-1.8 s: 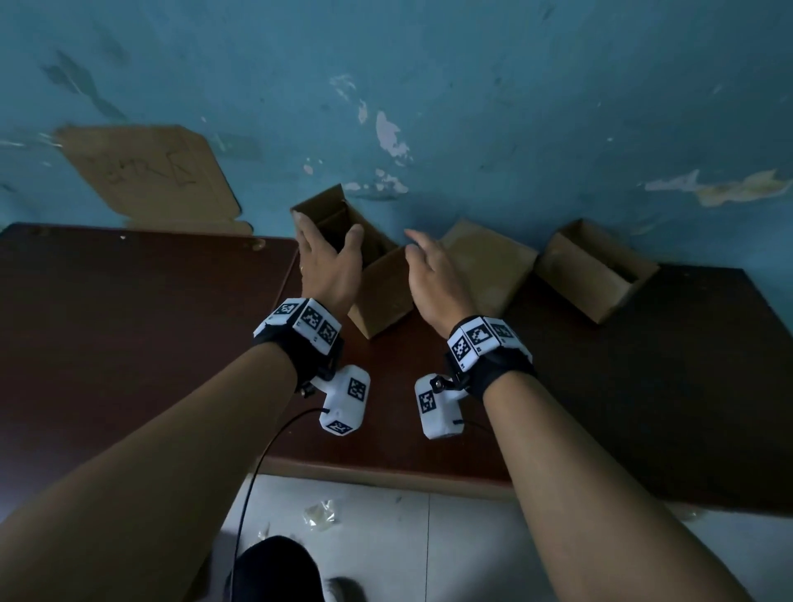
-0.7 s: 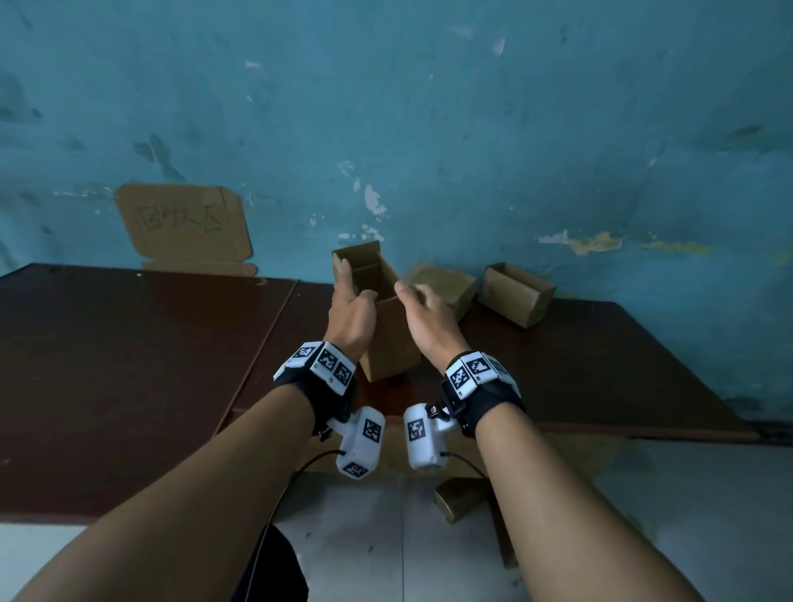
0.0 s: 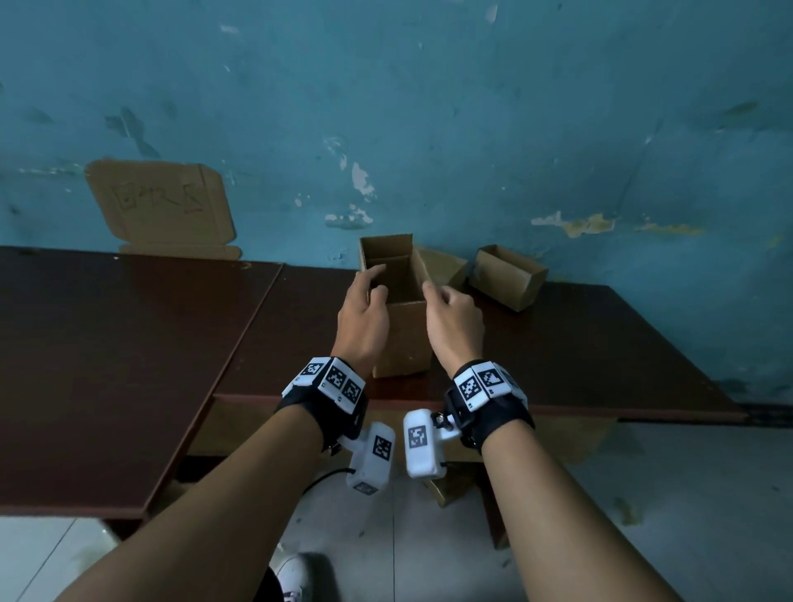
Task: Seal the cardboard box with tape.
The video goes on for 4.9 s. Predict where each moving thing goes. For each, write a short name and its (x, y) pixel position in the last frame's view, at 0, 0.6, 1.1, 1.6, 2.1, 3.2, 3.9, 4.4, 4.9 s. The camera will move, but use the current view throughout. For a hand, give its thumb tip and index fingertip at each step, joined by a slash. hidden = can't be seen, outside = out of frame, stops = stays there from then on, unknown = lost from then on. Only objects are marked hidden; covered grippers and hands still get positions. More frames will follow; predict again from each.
taped brown cardboard box: (399, 305) (376, 279) (355, 275) (362, 278) (350, 281) (359, 273) (370, 276) stops
left hand: (381, 284)/(388, 262) (380, 284)/(342, 266) (315, 269)/(315, 274) (315, 273)/(317, 274) (330, 279)/(327, 278) (356, 287)/(334, 259) (347, 288)/(342, 263) (346, 287)/(342, 256) (363, 290)/(361, 297)
right hand: (429, 279)/(420, 305) (420, 288)/(398, 269) (418, 270)/(406, 273) (417, 273)/(409, 272) (394, 271)/(381, 276) (364, 292)/(383, 276) (375, 301)/(379, 286) (380, 295)/(375, 297) (382, 294)/(378, 292)

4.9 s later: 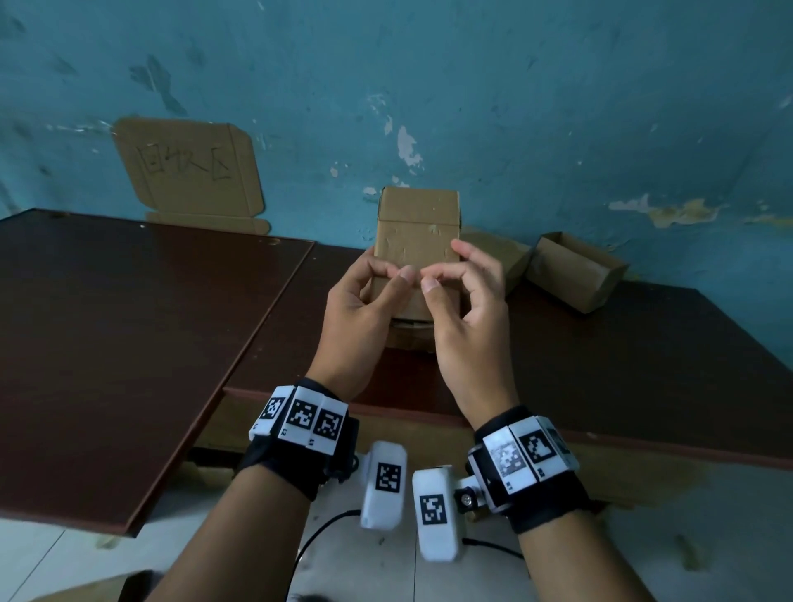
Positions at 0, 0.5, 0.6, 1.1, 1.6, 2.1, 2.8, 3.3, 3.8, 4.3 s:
taped brown cardboard box: (416, 259) (406, 261) (406, 261) (421, 263) (419, 263) (425, 265) (424, 264) (422, 265) (430, 268) (428, 277)
left hand: (406, 275)/(403, 285) (390, 267)/(384, 283) (389, 267)/(386, 286) (421, 282)/(413, 273) (422, 280)/(408, 274) (429, 294)/(421, 269) (421, 279)/(417, 287) (409, 261)/(413, 287) (438, 296)/(429, 282) (414, 262)/(411, 284)
right hand: (430, 282)/(425, 279) (411, 294)/(412, 278) (409, 295)/(415, 278) (426, 285)/(426, 288) (429, 279)/(423, 286) (438, 273)/(429, 281) (436, 269)/(433, 276) (425, 284)/(423, 284) (447, 268)/(439, 285) (432, 280)/(433, 274)

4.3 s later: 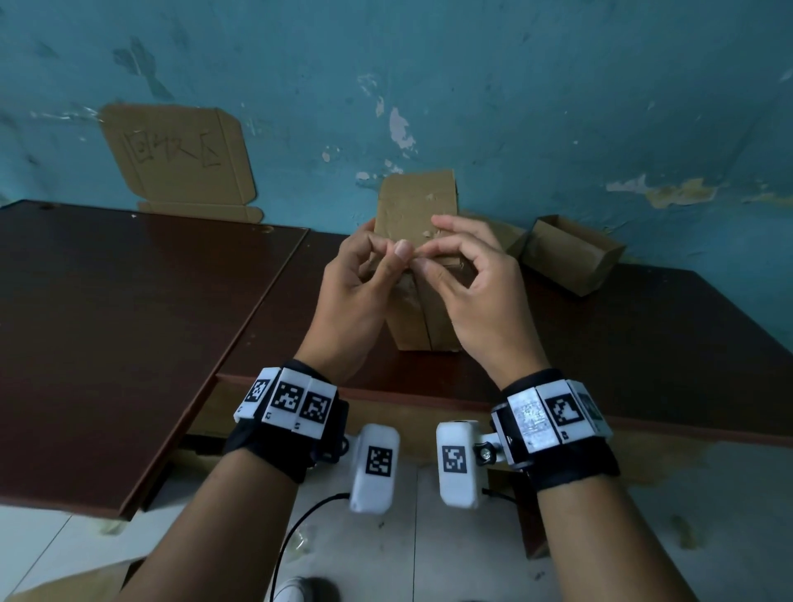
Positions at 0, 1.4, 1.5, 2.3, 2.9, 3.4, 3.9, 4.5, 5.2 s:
taped brown cardboard box: (419, 258) (425, 284) (424, 285) (421, 288) (424, 287) (423, 289) (425, 298) (424, 301) (418, 298)
left hand: (404, 242)/(401, 265) (430, 280)/(410, 240) (427, 276)/(418, 260) (416, 285)/(411, 249) (417, 262)/(409, 263) (421, 286)/(392, 241) (427, 261)/(399, 208) (444, 271)/(404, 194) (431, 258)/(388, 202)
right hand: (423, 261)/(424, 255) (442, 248)/(437, 265) (441, 249)/(434, 268) (432, 269)/(435, 270) (430, 278)/(431, 263) (438, 267)/(442, 261) (445, 248)/(455, 243) (454, 234)/(468, 229) (429, 254)/(432, 252)

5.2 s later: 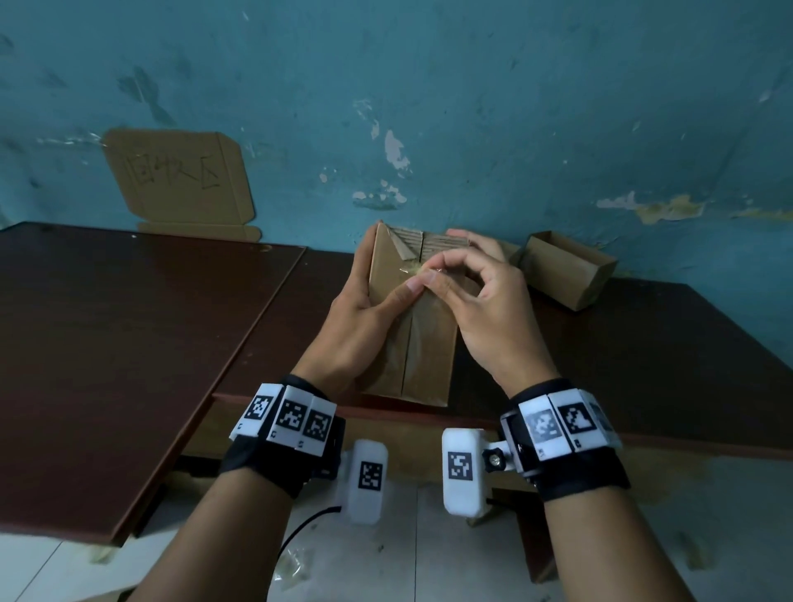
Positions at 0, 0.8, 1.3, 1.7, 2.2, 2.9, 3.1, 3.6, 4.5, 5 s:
taped brown cardboard box: (413, 315) (416, 315) (415, 314) (413, 313) (414, 313) (414, 312) (416, 299) (421, 309) (422, 312) (428, 314)
left hand: (425, 275)/(382, 222) (417, 272)/(381, 222) (408, 275)/(378, 225) (405, 274)/(378, 227) (401, 258)/(380, 218) (404, 262)/(373, 217) (395, 239)/(373, 217) (408, 246)/(402, 225) (407, 247)/(408, 231) (413, 282)/(400, 233)
right hand: (423, 271)/(426, 270) (427, 276)/(429, 267) (444, 261)/(435, 243) (425, 276)/(430, 273) (425, 284)/(424, 288) (416, 287)/(416, 273) (414, 261)/(465, 204) (423, 266)/(451, 222) (431, 278)/(429, 248) (429, 281)/(434, 261)

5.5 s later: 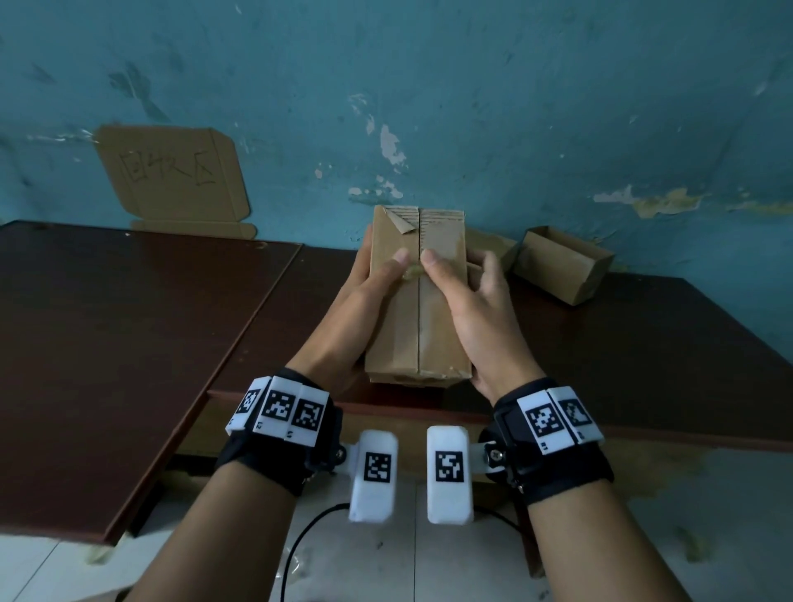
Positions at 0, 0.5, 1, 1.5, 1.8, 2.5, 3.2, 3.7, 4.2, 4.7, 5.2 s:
taped brown cardboard box: (419, 295) (415, 287) (427, 287) (423, 286) (424, 285) (421, 281) (421, 275) (425, 276) (425, 277) (426, 276) (433, 278)
left hand: (405, 250)/(398, 228) (393, 244)/(378, 240) (417, 275)/(398, 241) (414, 261)/(410, 241) (415, 284)/(407, 243) (406, 278)/(405, 249) (406, 268)/(399, 242) (413, 289)/(405, 246) (413, 296)/(405, 247) (407, 283)/(413, 258) (433, 329)/(420, 253)
right hand: (418, 244)/(445, 247) (420, 252)/(428, 231) (440, 265)/(430, 251) (435, 277)/(429, 252) (443, 264)/(431, 243) (427, 283)/(440, 253) (434, 280)/(428, 252) (427, 284)/(426, 259) (423, 278)/(424, 259) (429, 291)/(427, 271) (443, 280)/(445, 264)

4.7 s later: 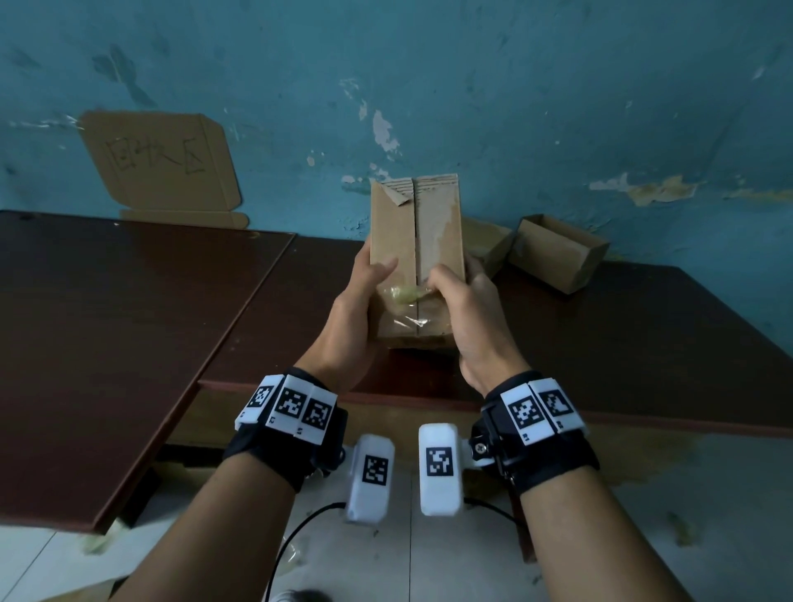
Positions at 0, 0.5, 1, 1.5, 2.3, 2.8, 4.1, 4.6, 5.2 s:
taped brown cardboard box: (418, 262) (425, 264) (433, 259) (438, 257) (433, 258) (445, 267) (451, 267) stops
left hand: (398, 269)/(405, 244) (424, 316)/(412, 239) (437, 300)/(439, 269) (389, 253)/(402, 246) (361, 238)/(382, 251) (378, 260)/(378, 244) (398, 271)/(385, 267) (417, 283)/(389, 260) (429, 292)/(415, 276)
right hand: (420, 277)/(419, 258) (435, 266)/(438, 250) (457, 236)/(453, 237) (470, 244)/(476, 253) (470, 253)/(455, 266) (475, 249)/(458, 268) (471, 245)/(471, 276) (468, 247)/(470, 279) (476, 246)/(480, 280)

